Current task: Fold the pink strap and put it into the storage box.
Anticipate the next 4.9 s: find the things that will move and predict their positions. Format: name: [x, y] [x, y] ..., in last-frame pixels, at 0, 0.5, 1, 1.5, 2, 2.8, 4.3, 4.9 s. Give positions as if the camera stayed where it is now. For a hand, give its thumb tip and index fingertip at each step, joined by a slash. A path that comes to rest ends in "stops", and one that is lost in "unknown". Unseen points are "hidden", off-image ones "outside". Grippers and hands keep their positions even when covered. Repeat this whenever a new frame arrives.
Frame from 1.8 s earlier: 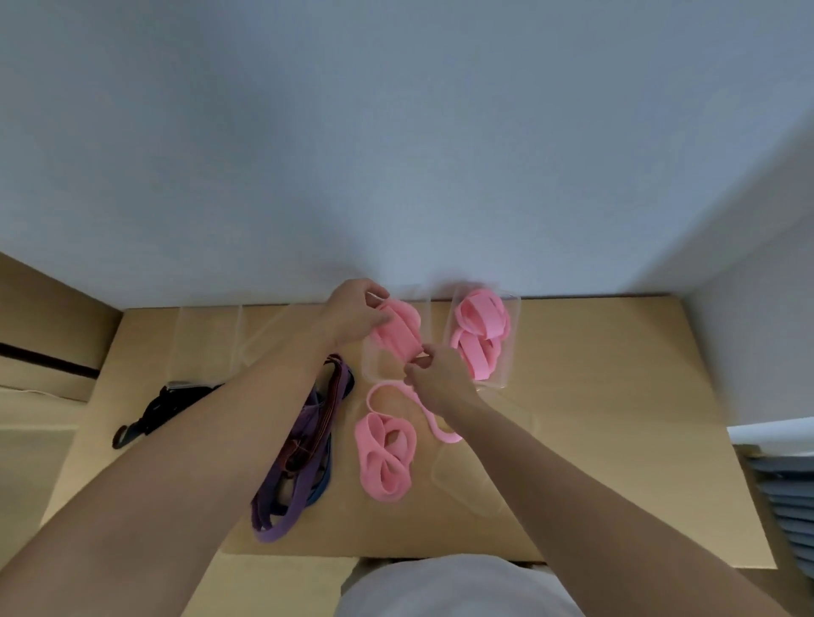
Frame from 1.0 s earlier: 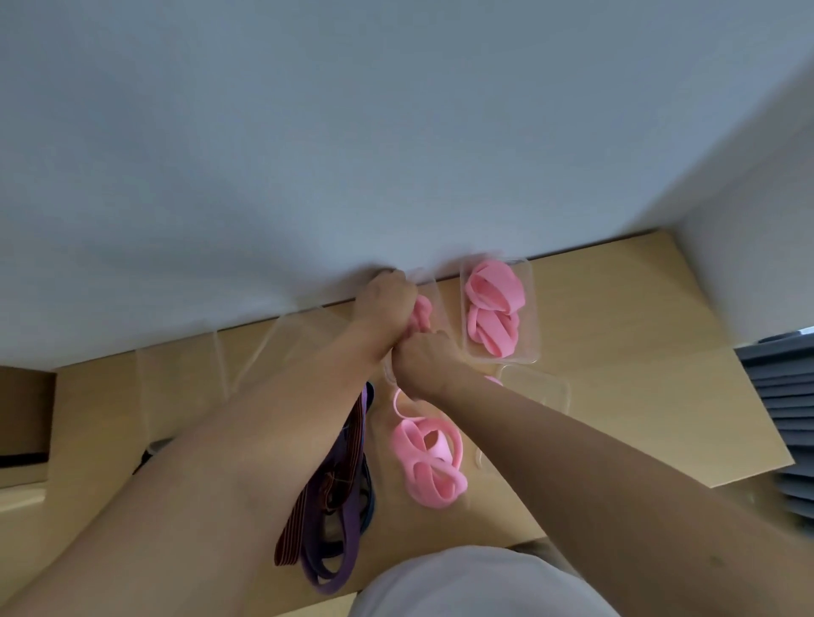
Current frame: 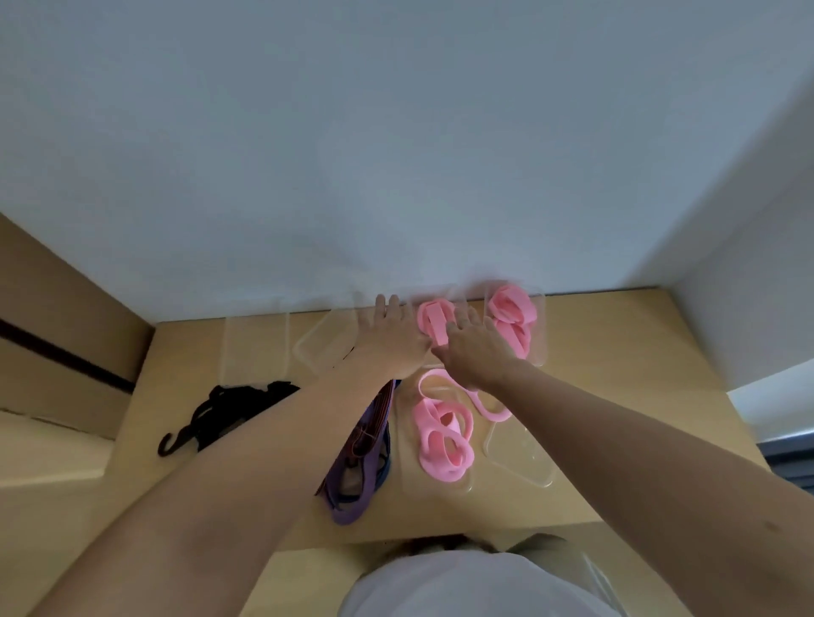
pink strap with loop handles: [444, 435] [444, 435] [444, 437] [441, 425] [438, 417] [425, 406] [424, 353] [427, 334]
left hand: [427, 334]/[405, 299] [432, 432]/[420, 428] [432, 456]/[446, 450] [430, 415]/[433, 408] [427, 399]/[433, 390] [422, 375]/[429, 365] [418, 326]/[418, 307] [417, 295]/[425, 294]
right hand: [433, 342]/[450, 317] [479, 413]/[483, 407] [473, 450]/[466, 436] [462, 429]/[461, 427] [454, 399]/[448, 406] [437, 383]/[429, 375] [429, 323]/[434, 315] [434, 297]/[436, 314]

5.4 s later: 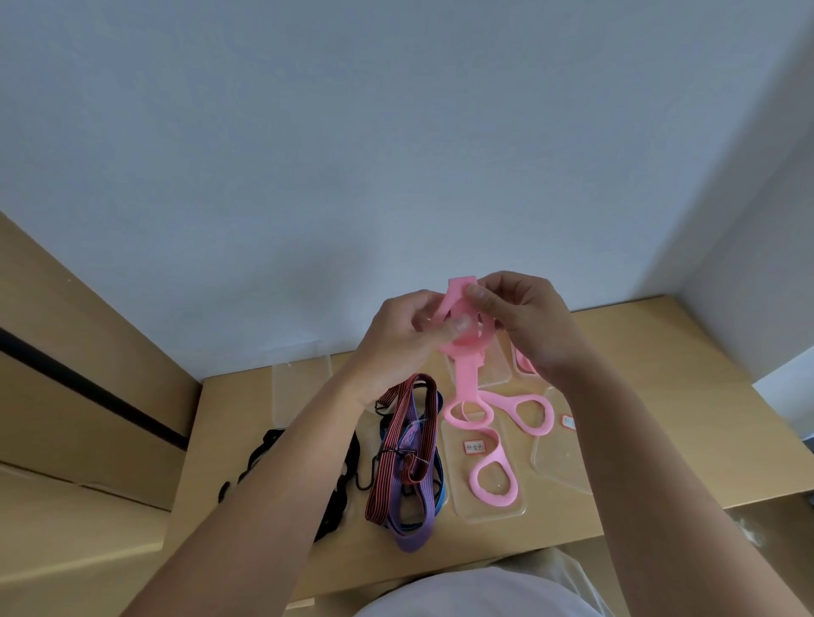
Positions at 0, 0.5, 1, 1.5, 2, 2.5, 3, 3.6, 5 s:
pink strap with loop handles: [466, 336] [450, 333] [448, 333] [448, 334] [441, 330] [439, 320] [420, 299] [435, 308] [435, 319]
left hand: [465, 319]/[463, 310] [463, 344]/[464, 330] [464, 350]/[459, 333] [449, 334]/[463, 347] [445, 314]/[455, 318] [444, 313]/[451, 305] [425, 296]/[416, 275] [449, 315]/[445, 291] [437, 333]/[444, 297]
right hand: [470, 287]/[468, 303] [461, 272]/[456, 285] [453, 279]/[448, 288] [460, 269]/[456, 274] [461, 322]/[451, 313] [461, 339]/[445, 329] [444, 347]/[460, 326] [445, 289]/[451, 286] [434, 317]/[431, 297]

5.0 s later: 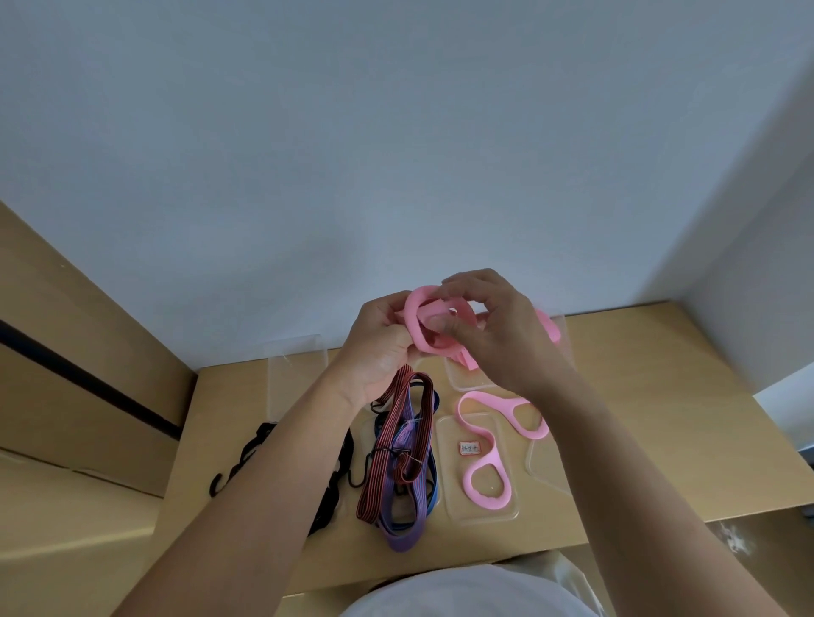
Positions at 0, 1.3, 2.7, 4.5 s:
pink strap with loop handles: [435, 321] [488, 352] [435, 391] [468, 361]
left hand: [437, 335]/[445, 297] [472, 330]/[494, 330] [420, 387]/[429, 381] [454, 329]/[451, 339]
right hand: [434, 319]/[432, 298] [516, 318]/[506, 330] [464, 380]/[453, 387] [484, 381]/[478, 386]

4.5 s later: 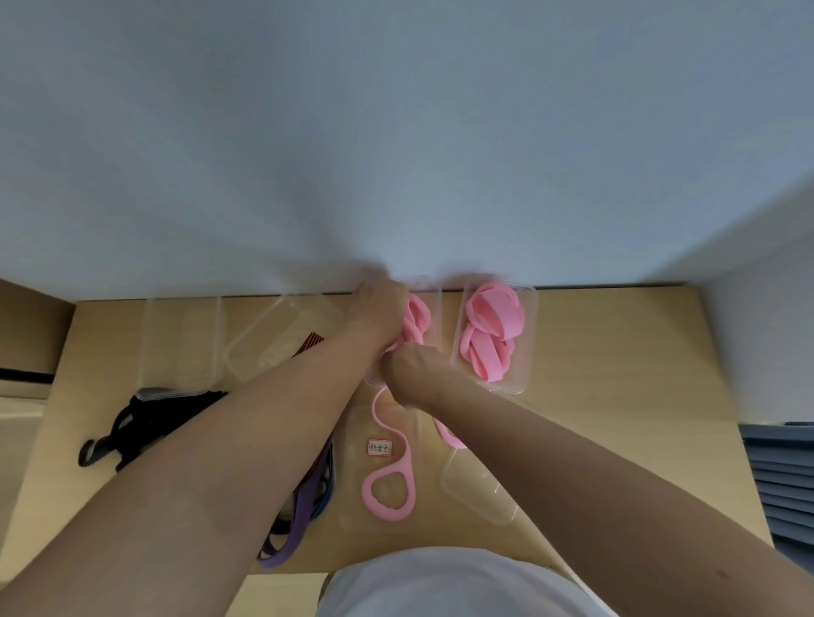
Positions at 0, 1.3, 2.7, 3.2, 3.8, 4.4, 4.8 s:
pink strap with loop handles: [378, 407] [378, 407] [386, 404] [410, 427] [483, 444] [535, 469] [484, 476]
left hand: [390, 296]/[388, 304] [347, 406]/[322, 349] [403, 494]/[409, 494] [405, 476]/[410, 488] [490, 469]/[477, 446] [597, 586]/[617, 525] unknown
right hand: [407, 377]/[401, 380] [370, 395]/[399, 361] [425, 550]/[422, 509] [446, 499]/[449, 477] [522, 493]/[487, 484] [711, 585]/outside unknown

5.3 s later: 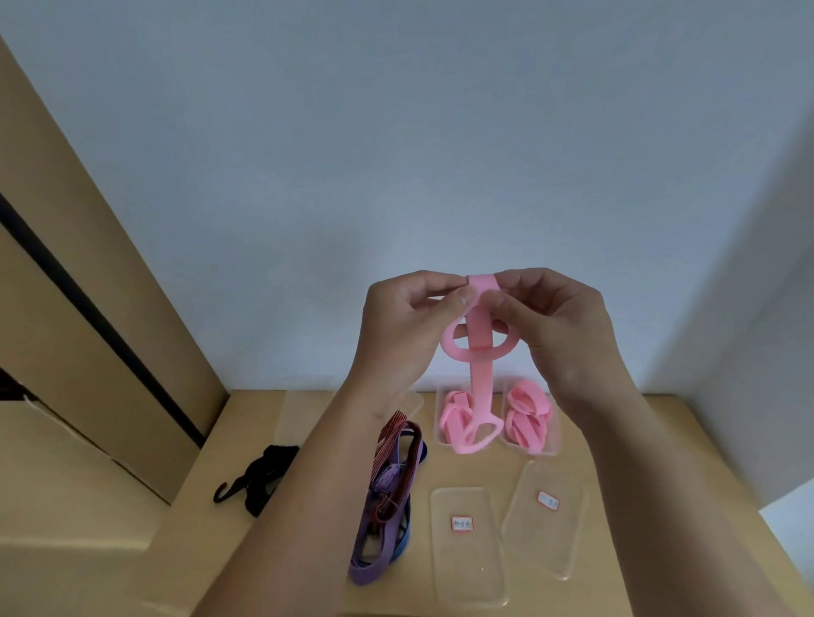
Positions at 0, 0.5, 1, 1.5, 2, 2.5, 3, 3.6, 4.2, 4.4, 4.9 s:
pink strap with loop handles: [480, 350] [444, 360] [455, 349] [451, 350] [444, 342] [444, 331] [431, 308] [428, 305] [426, 317] [423, 322] [409, 355]
left hand: [466, 293]/[468, 287] [428, 302]/[432, 296] [451, 369]/[461, 357] [454, 332]/[456, 357] [446, 309]/[460, 310] [450, 310]/[457, 298] [435, 296]/[436, 279] [439, 321]/[447, 297] [417, 332]/[426, 303] [411, 341]/[425, 307] [402, 368]/[424, 341]
right hand: [496, 298]/[493, 287] [455, 303]/[447, 299] [472, 295]/[467, 291] [467, 301]/[464, 302] [463, 345]/[447, 338] [468, 337]/[447, 320] [444, 353]/[438, 332] [454, 289]/[455, 328] [453, 297]/[454, 313] [451, 306]/[452, 300] [415, 352]/[404, 331]

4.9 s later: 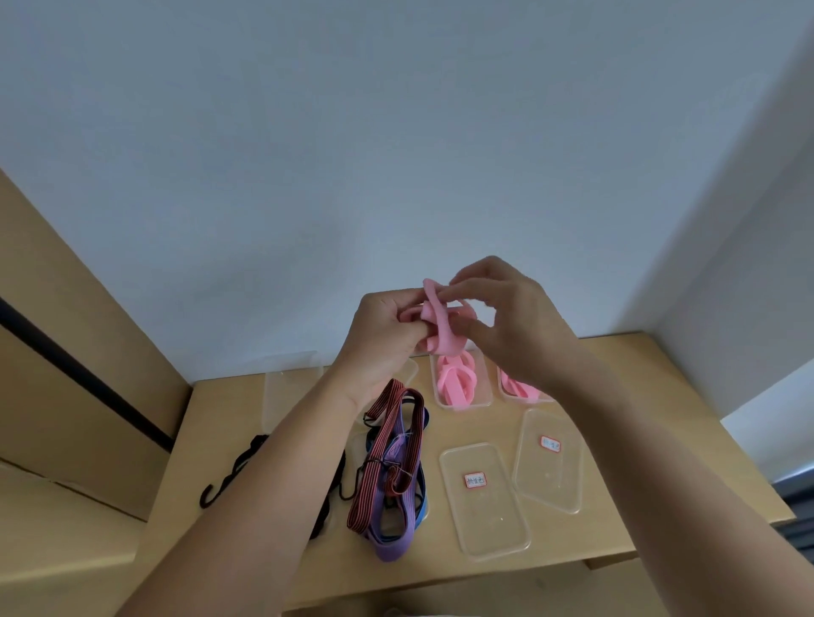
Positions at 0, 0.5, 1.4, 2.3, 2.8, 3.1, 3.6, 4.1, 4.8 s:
pink strap with loop handles: [440, 319] [425, 318] [435, 298] [438, 315] [458, 357] [463, 361] [464, 362] [463, 364] [471, 357]
left hand: [430, 334]/[459, 301] [417, 328]/[445, 302] [422, 281]/[426, 282] [421, 311]/[426, 302] [445, 347]/[458, 341] [455, 346]/[451, 342] [455, 360]/[452, 360] [451, 383]/[451, 364] [401, 376]/[388, 350]
right hand: [449, 315]/[434, 292] [429, 311]/[420, 304] [465, 275]/[451, 280] [469, 310]/[456, 315] [478, 367]/[471, 375] [475, 376]/[471, 390] [459, 394]/[458, 368] [461, 398]/[453, 380] [429, 369]/[439, 346]

